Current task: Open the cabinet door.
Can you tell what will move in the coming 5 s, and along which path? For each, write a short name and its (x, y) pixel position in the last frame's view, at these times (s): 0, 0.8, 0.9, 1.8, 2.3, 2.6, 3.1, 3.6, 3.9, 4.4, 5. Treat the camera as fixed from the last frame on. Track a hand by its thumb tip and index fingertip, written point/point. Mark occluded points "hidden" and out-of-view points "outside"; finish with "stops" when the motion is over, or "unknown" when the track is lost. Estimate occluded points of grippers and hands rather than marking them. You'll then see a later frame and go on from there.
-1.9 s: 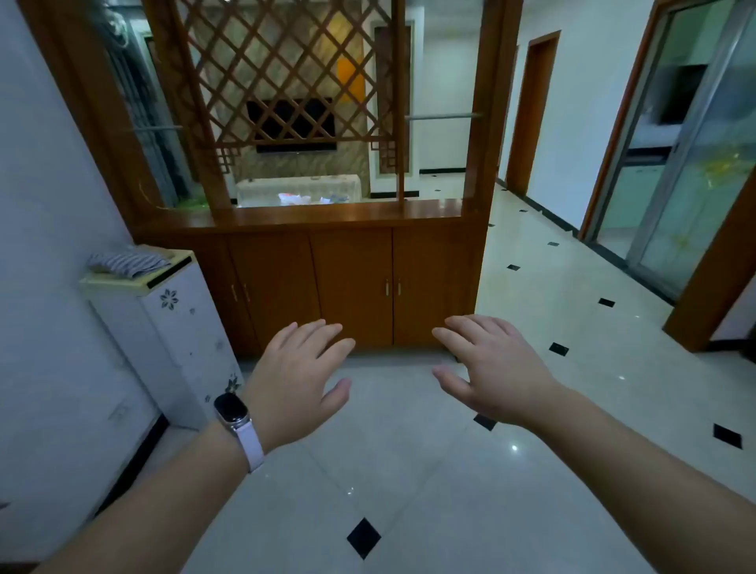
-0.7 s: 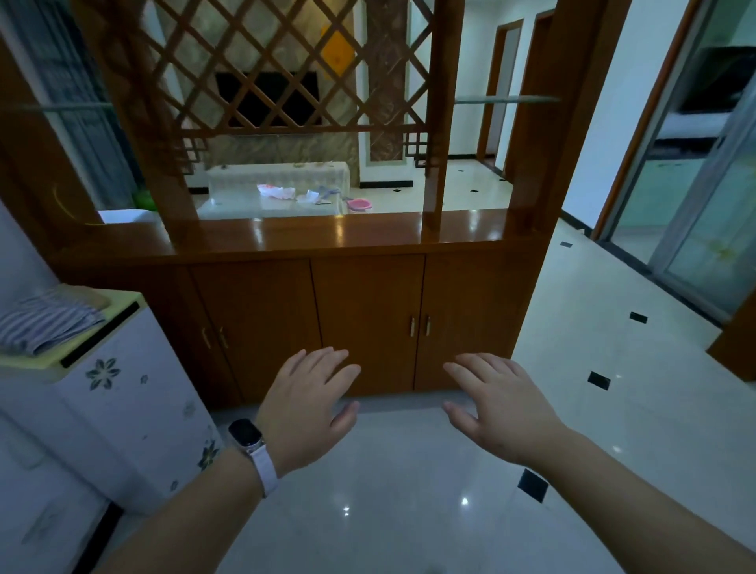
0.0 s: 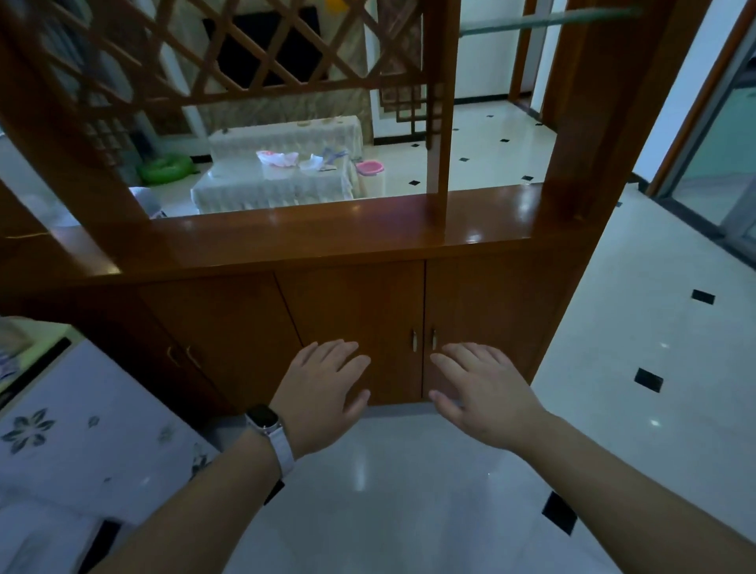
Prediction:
wooden cabinet door: (358, 330) (358, 330) (358, 330) (358, 330) (353, 337) (344, 340) (350, 343) (323, 356) (322, 370) (324, 361) (319, 371)
wooden cabinet door: (494, 320) (494, 320) (494, 320) (494, 320) (500, 323) (505, 323) (523, 333) (539, 351) (550, 353) (553, 339) (560, 350)
left hand: (367, 392)/(365, 366) (383, 314)/(388, 305) (385, 312)/(390, 301) (414, 335)/(413, 333) (418, 339)/(419, 337) (417, 352)/(418, 349) (413, 381)/(413, 378) (402, 413)/(390, 415) (393, 412)/(383, 427) (357, 385)/(340, 388) (325, 395)/(307, 366)
right hand: (433, 391)/(438, 361) (417, 312)/(430, 304) (419, 309)/(430, 302) (434, 326)/(439, 327) (434, 333)/(432, 335) (438, 346)/(437, 347) (459, 384)/(460, 384) (482, 408)/(491, 410) (501, 414)/(513, 420) (545, 398)/(562, 389) (587, 377)/(593, 350)

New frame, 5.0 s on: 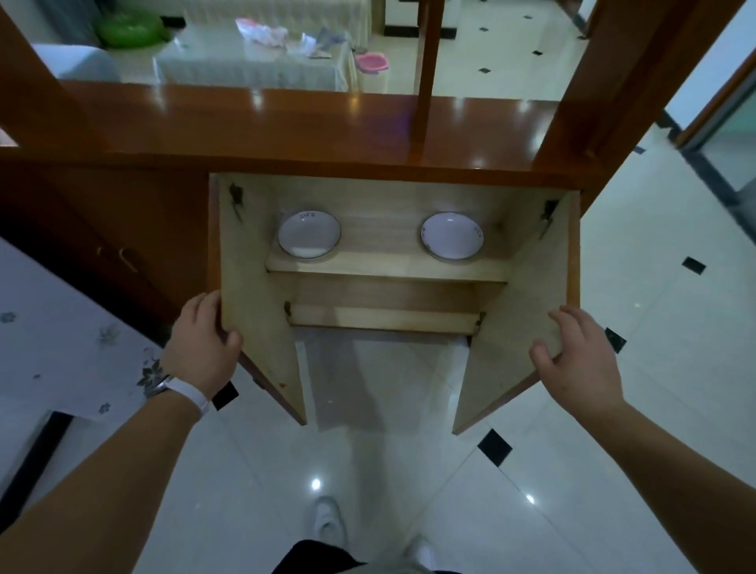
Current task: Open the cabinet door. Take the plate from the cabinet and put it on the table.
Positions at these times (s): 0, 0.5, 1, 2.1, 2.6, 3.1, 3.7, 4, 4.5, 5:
wooden cabinet door: (254, 296) (217, 292) (204, 286) (187, 277) stops
wooden cabinet door: (526, 308) (522, 388) stops
left hand: (236, 329)/(217, 293) (177, 342)/(181, 320) (158, 315)/(160, 304) (282, 247)/(278, 246) (284, 256)/(279, 254) (292, 256)/(291, 259) (288, 246)/(285, 247) (288, 250)/(281, 247) (288, 244)/(283, 233) (295, 251)/(288, 237)
right hand: (540, 347)/(556, 318) (372, 322)/(386, 297) (316, 298)/(328, 275) (330, 243)/(332, 233) (318, 239)/(329, 239) (328, 242)/(342, 239) (334, 244)/(339, 232) (335, 240)/(339, 231) (336, 238)/(341, 238) (350, 244)/(352, 229)

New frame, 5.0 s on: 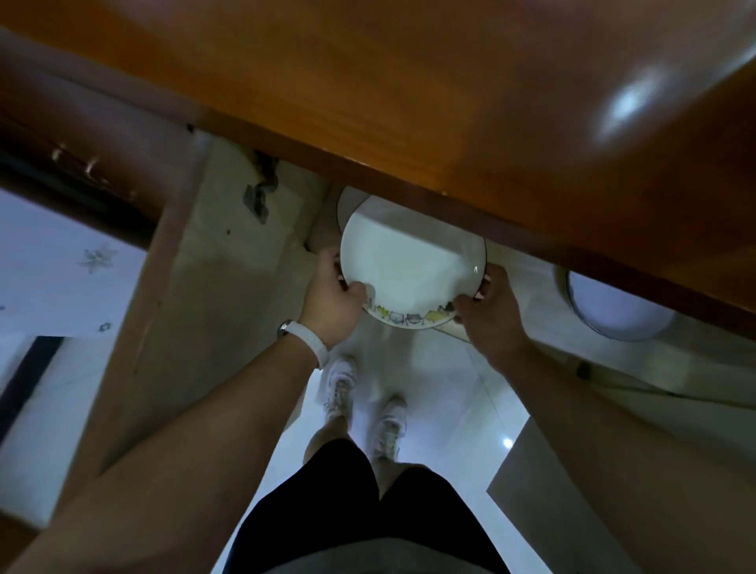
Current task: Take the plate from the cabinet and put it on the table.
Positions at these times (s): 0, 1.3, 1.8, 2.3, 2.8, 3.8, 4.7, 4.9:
white plate with "Life" lettering and cartoon cats: (412, 257) outside outside hidden hidden hidden hidden hidden
left hand: (358, 283)/(352, 254) (465, 511)/(520, 433) outside unknown
right hand: (458, 300)/(470, 268) outside outside unknown

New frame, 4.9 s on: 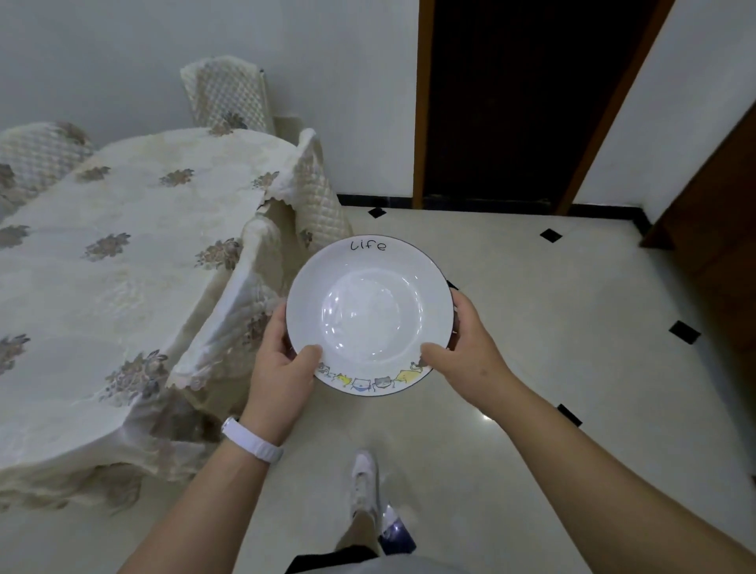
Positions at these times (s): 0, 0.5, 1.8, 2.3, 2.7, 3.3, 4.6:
white plate with "Life" lettering and cartoon cats: (370, 315) (358, 183) (459, 78) (420, 53) (385, 41) (365, 19) (224, 52)
left hand: (317, 351)/(303, 294) (316, 203)/(313, 164) (435, 87)/(432, 62) (398, 64)/(394, 46) (366, 52)/(363, 36) (355, 26)/(347, 17) (222, 66)/(207, 56)
right hand: (424, 352)/(429, 291) (392, 211)/(403, 166) (482, 93)/(489, 69) (441, 60)/(447, 39) (405, 48)/(407, 27) (385, 29)/(380, 10) (244, 54)/(229, 42)

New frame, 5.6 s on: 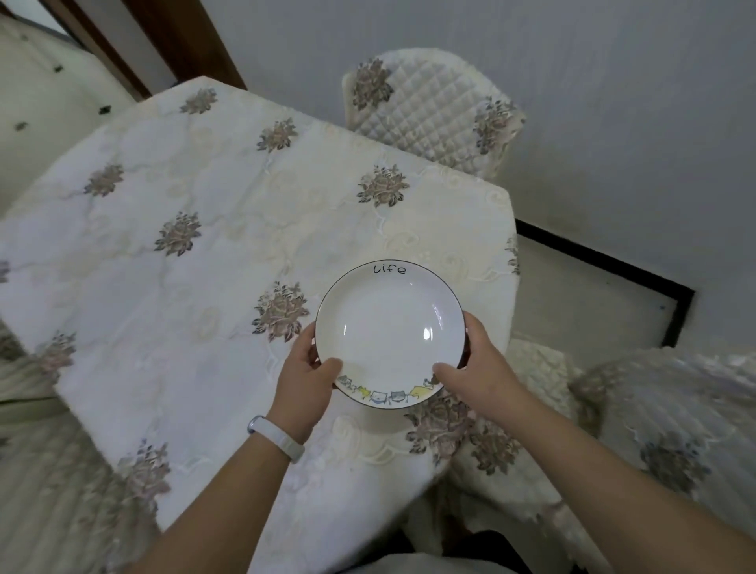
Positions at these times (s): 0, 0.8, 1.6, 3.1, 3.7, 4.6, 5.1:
left hand: (336, 365)/(334, 319) (345, 368)/(341, 336) (309, 365)/(300, 337) outside outside outside outside
right hand: (435, 367)/(449, 311) (423, 358)/(427, 312) (428, 312)/(425, 292) outside outside outside outside

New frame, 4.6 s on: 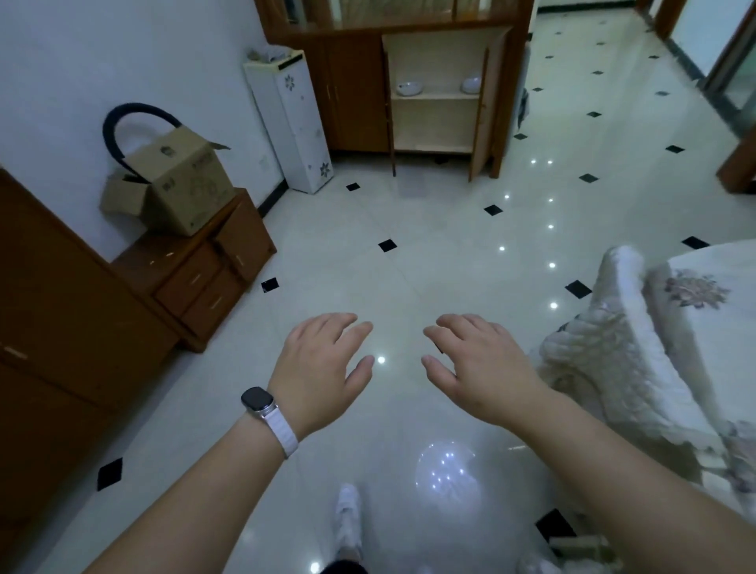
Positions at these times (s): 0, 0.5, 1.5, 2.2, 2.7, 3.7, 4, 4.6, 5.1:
left hand: (364, 357)/(361, 331) (345, 242)/(347, 233) (337, 134)/(338, 132) (340, 91)/(341, 90) (330, 70)/(334, 71) (394, 38)/(396, 40) (404, 33)/(406, 32) (415, 32)/(418, 34) (414, 38)/(414, 39)
right hand: (430, 360)/(435, 341) (390, 242)/(401, 240) (360, 126)/(369, 133) (360, 84)/(368, 90) (344, 61)/(355, 70) (408, 35)/(414, 40) (417, 30)/(423, 36) (424, 25)/(430, 31) (424, 29)/(428, 34)

